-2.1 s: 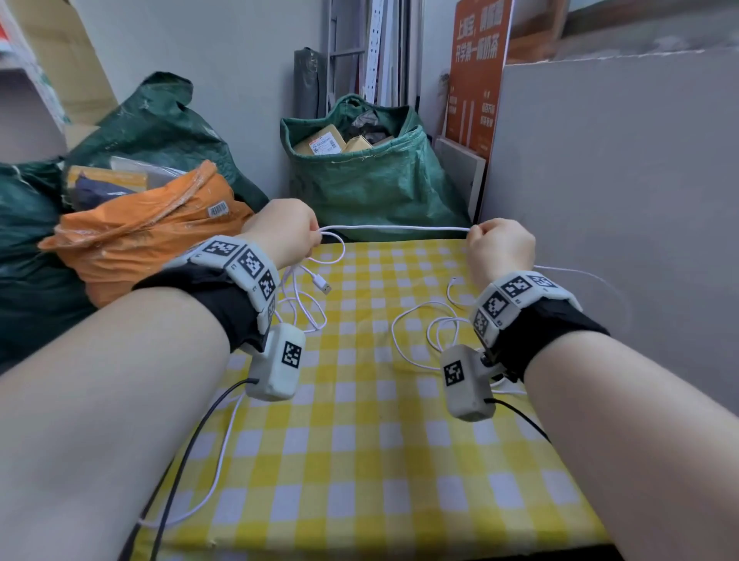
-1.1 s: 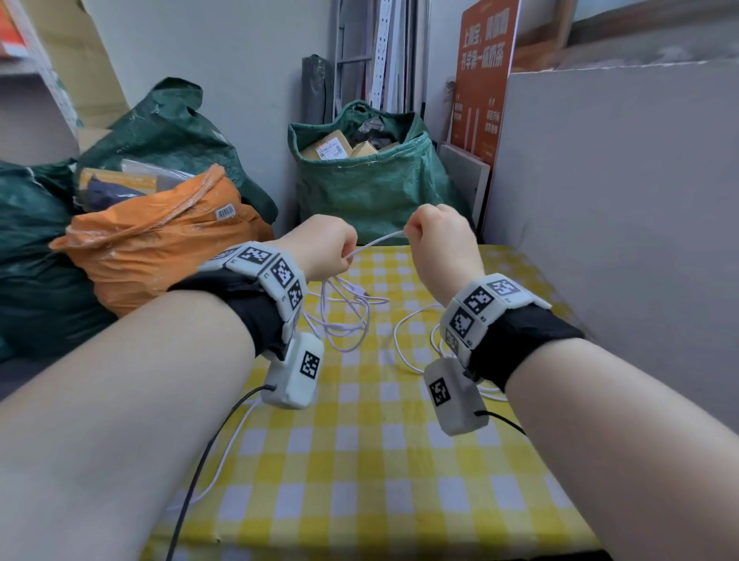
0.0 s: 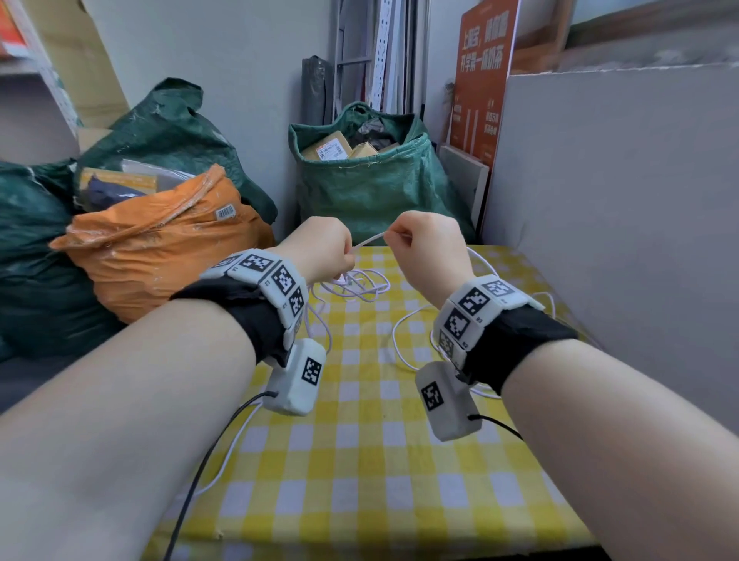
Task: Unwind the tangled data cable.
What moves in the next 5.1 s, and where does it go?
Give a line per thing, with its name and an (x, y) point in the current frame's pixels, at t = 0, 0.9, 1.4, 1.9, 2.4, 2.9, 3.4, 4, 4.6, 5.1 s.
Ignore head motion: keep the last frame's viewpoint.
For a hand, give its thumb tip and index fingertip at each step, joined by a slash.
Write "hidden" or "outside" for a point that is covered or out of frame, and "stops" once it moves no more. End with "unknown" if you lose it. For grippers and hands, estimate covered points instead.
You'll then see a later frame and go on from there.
white USB data cable: (360, 254) (366, 270) (400, 288) (381, 237) (363, 259) (367, 285) (360, 261) (358, 284) (365, 284) (369, 277)
left hand: (349, 255)/(342, 269) (291, 310)/(292, 308) (401, 274)/(403, 261) (377, 237)/(374, 258) (304, 255)/(304, 274) (379, 249)/(375, 272) (341, 265)/(336, 287) (349, 281)/(358, 285) (361, 276)/(366, 273) (357, 262)/(360, 260)
right hand: (394, 230)/(391, 242) (496, 209)/(488, 219) (424, 204)/(420, 216) (448, 209)/(439, 219) (515, 246)/(510, 250) (376, 258)/(377, 265) (445, 233)/(442, 253) (466, 257)/(460, 264) (380, 270)/(379, 279) (379, 262)/(393, 279)

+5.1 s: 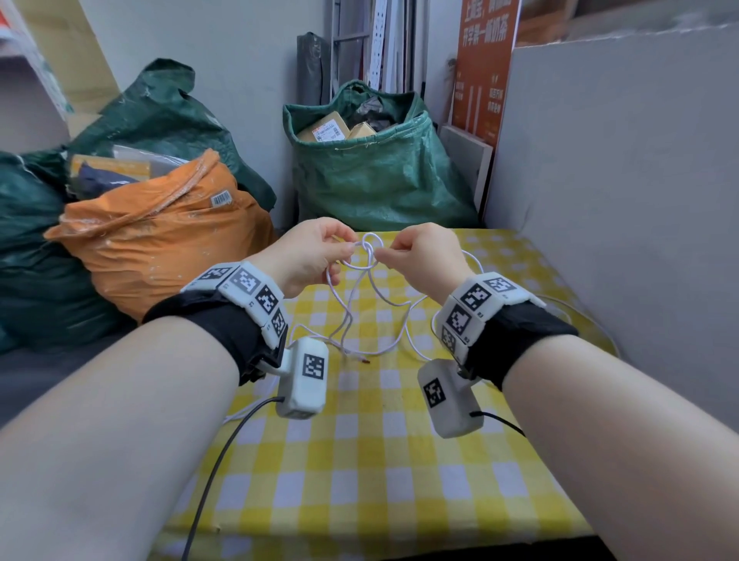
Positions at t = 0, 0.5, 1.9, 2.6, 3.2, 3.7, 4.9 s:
white USB data cable: (367, 264) (397, 246) (389, 260) (385, 245) (401, 238) (405, 258) (410, 222)
left hand: (354, 248)/(357, 245) (267, 256)/(273, 263) (389, 255)/(393, 248) (348, 194)/(395, 240) (350, 248)/(355, 258) (303, 257)/(299, 248) (375, 212)/(365, 248)
right hand: (377, 247)/(392, 265) (416, 242)/(425, 257) (391, 247)/(400, 258) (408, 267)/(417, 262) (409, 242)/(417, 258) (422, 227)/(416, 237) (454, 218)/(442, 235)

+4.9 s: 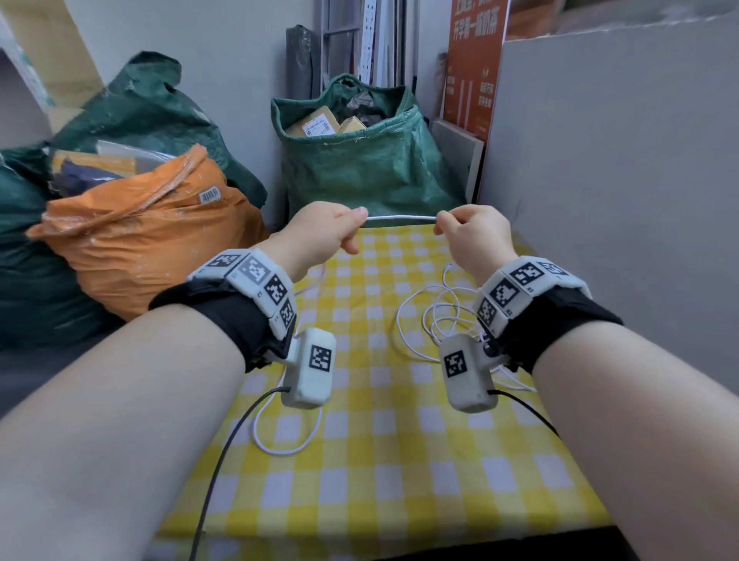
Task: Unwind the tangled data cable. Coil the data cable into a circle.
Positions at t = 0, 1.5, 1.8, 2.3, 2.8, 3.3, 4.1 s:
white USB data cable: (398, 217) (396, 223) (386, 233) (376, 218) (380, 228) (364, 225) (354, 250)
left hand: (363, 208)/(353, 245) (355, 232)/(355, 235) (330, 222)/(332, 229) (341, 213)/(339, 225) (341, 230)/(346, 239) (349, 227)/(356, 241) (337, 256)/(353, 249)
right hand: (442, 214)/(431, 230) (446, 230)/(443, 234) (458, 253)/(460, 249) (421, 229)/(414, 239) (423, 225)/(417, 201) (375, 215)/(391, 233) (363, 241)/(353, 216)

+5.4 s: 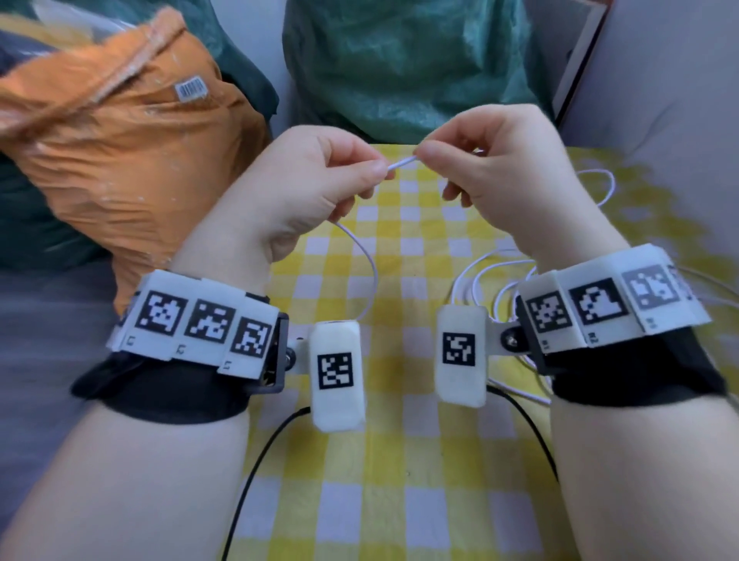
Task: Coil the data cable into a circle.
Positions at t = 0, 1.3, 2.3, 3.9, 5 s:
white USB data cable: (402, 163) (419, 156) (461, 157) (431, 160) (456, 155)
left hand: (386, 170)/(392, 177) (343, 164)/(350, 184) (373, 199)/(367, 239) (349, 144)/(360, 173) unknown
right hand: (423, 145)/(422, 158) (524, 127)/(517, 138) (585, 87)/(570, 96) (442, 157)/(431, 130) (500, 161)/(489, 162)

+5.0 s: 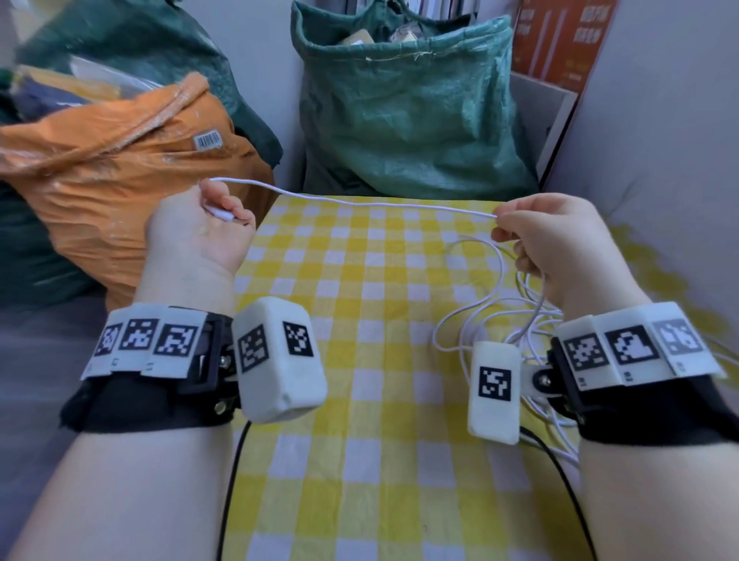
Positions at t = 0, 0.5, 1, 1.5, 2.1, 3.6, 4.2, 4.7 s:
white USB data cable: (462, 212) (399, 248) (397, 217) (401, 218) (410, 241) (400, 234) (411, 238) (403, 223)
right hand: (502, 218)/(492, 219) (412, 256)/(396, 244) (440, 222)/(441, 219) (421, 205)/(417, 205) (425, 191)/(427, 238) (451, 187)/(444, 227) (464, 191)/(461, 224) (450, 178)/(444, 218)

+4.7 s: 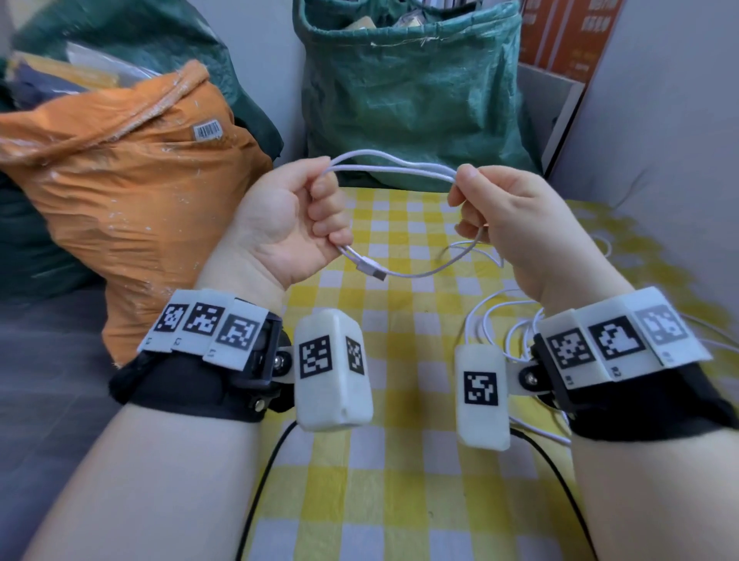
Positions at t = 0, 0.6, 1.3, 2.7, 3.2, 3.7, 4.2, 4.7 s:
white USB data cable: (410, 212) (401, 187) (374, 192) (406, 240) (414, 235) (422, 229) stops
left hand: (330, 165)/(315, 194) (328, 137)/(360, 141) (210, 181)/(200, 177) (350, 165)/(346, 199) (337, 177)/(337, 201) (348, 191)/(364, 194) (357, 195)/(363, 208) (344, 172)/(357, 212)
right hand: (458, 165)/(452, 206) (487, 166)/(474, 191) (516, 187)/(516, 196) (436, 183)/(446, 225) (453, 182)/(458, 219) (482, 168)/(482, 204) (492, 162)/(490, 196) (493, 161)/(490, 195)

